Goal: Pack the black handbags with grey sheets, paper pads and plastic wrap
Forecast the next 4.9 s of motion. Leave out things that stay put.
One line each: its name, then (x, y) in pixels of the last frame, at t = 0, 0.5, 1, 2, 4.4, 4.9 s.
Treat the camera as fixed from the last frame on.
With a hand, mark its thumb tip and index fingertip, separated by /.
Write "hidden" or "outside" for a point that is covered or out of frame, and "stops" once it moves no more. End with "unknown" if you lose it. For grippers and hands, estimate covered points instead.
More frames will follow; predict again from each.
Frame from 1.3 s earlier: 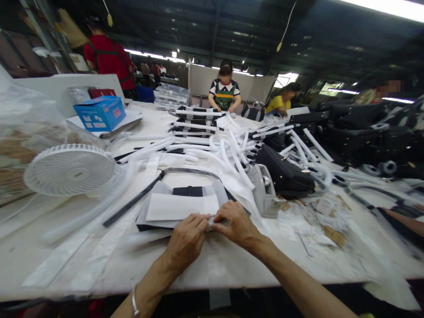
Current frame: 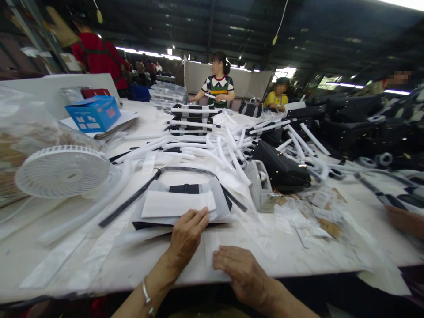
translucent plastic wrap strip: (212, 247) (207, 216) (206, 200) (210, 196) (207, 200) (207, 200)
small piece of clear tape: hidden hidden hidden hidden (272, 198) (277, 211)
left hand: (204, 222)/(211, 216) (201, 225)/(209, 220) (201, 208)/(199, 196) (210, 221)/(211, 207) stops
right hand: (228, 273)/(212, 273) (210, 218)/(204, 222) (207, 198)/(208, 203) (214, 188)/(215, 188) (275, 206)/(283, 211) (273, 211)/(279, 217)

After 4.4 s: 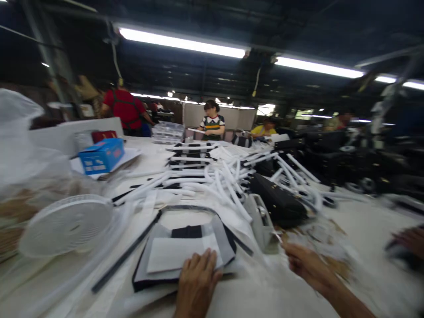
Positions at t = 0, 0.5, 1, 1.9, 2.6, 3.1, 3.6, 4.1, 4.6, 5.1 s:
small piece of clear tape: (278, 238) (285, 254) (209, 242) (212, 235) hidden hidden hidden hidden hidden hidden
small piece of clear tape: hidden hidden hidden hidden hidden hidden hidden hidden (277, 230) (275, 241)
right hand: (282, 248)/(291, 253) (281, 254)/(289, 262) (216, 249)/(217, 247) (210, 230)/(208, 220) (208, 228)/(206, 220) (202, 232)/(207, 232) (207, 225)/(208, 219) (233, 203)/(231, 204) (277, 224)/(281, 235) unknown

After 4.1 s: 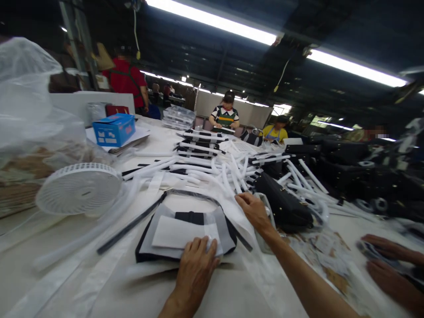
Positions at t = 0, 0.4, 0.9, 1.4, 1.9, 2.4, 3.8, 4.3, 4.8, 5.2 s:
black handbag with grey sheet and white paper pad: (186, 234) (186, 234) (186, 234) (186, 234) (186, 234) (186, 234) (186, 238) (189, 236) (199, 240) (205, 241)
small piece of clear tape: hidden (277, 230) (273, 240) (269, 252) (206, 227) (207, 227) hidden hidden hidden hidden
left hand: (214, 259)/(216, 242) (209, 252)/(216, 240) (209, 252)/(215, 241) (211, 255)/(216, 241) (215, 258)/(215, 241) (215, 258)/(215, 241) (199, 249)/(202, 240) (180, 247)/(180, 238) (191, 255)/(190, 242) (181, 270)/(190, 252)
right hand: (237, 197)/(235, 198) (278, 224)/(280, 235) unknown

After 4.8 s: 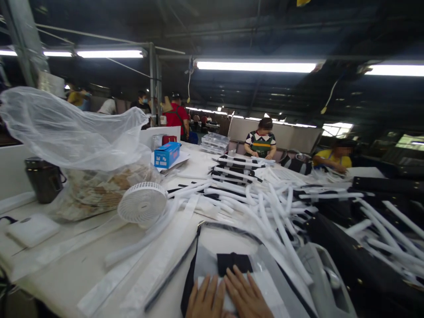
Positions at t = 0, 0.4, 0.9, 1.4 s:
black handbag with grey sheet and white paper pad: (235, 284) (242, 289) stops
left hand: (225, 302)/(223, 282) (214, 317)/(225, 297) outside/(219, 295) (205, 317)/(218, 306)
right hand: (228, 308)/(225, 273) outside/(223, 277) outside/(221, 289) outside/(217, 297)

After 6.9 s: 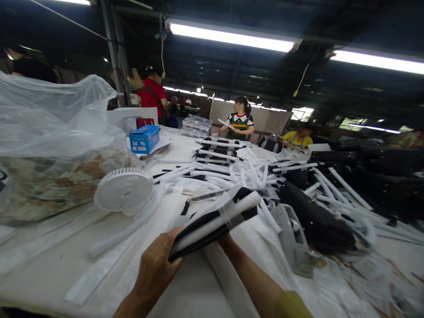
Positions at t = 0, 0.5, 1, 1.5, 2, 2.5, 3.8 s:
black handbag with grey sheet and white paper pad: (215, 223) (220, 240) stops
translucent plastic wrap strip: (230, 215) (245, 239) (251, 244) stops
translucent plastic wrap strip: (225, 274) (225, 274) (225, 274) (211, 209) (202, 209) (200, 203) (208, 253)
left hand: (173, 249)/(183, 228) (187, 261)/(205, 243) (198, 265)/(211, 251) (198, 266)/(211, 251) (196, 265)/(209, 249) (197, 266)/(206, 254) (193, 266)/(206, 249)

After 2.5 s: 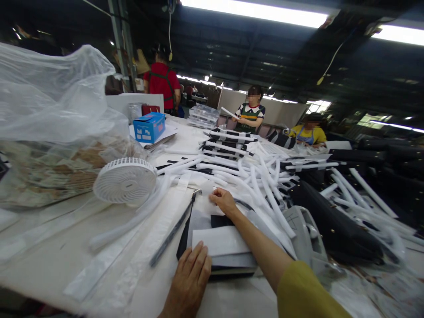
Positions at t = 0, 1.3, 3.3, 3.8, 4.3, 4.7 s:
translucent plastic wrap strip: (207, 200) (217, 261) (205, 237) (214, 247) (222, 282) (225, 296)
right hand: (210, 196)/(212, 198) outside/(244, 312) (198, 207)/(199, 217) (212, 224)/(206, 225) (222, 277)/(215, 275) (226, 290)/(216, 285)

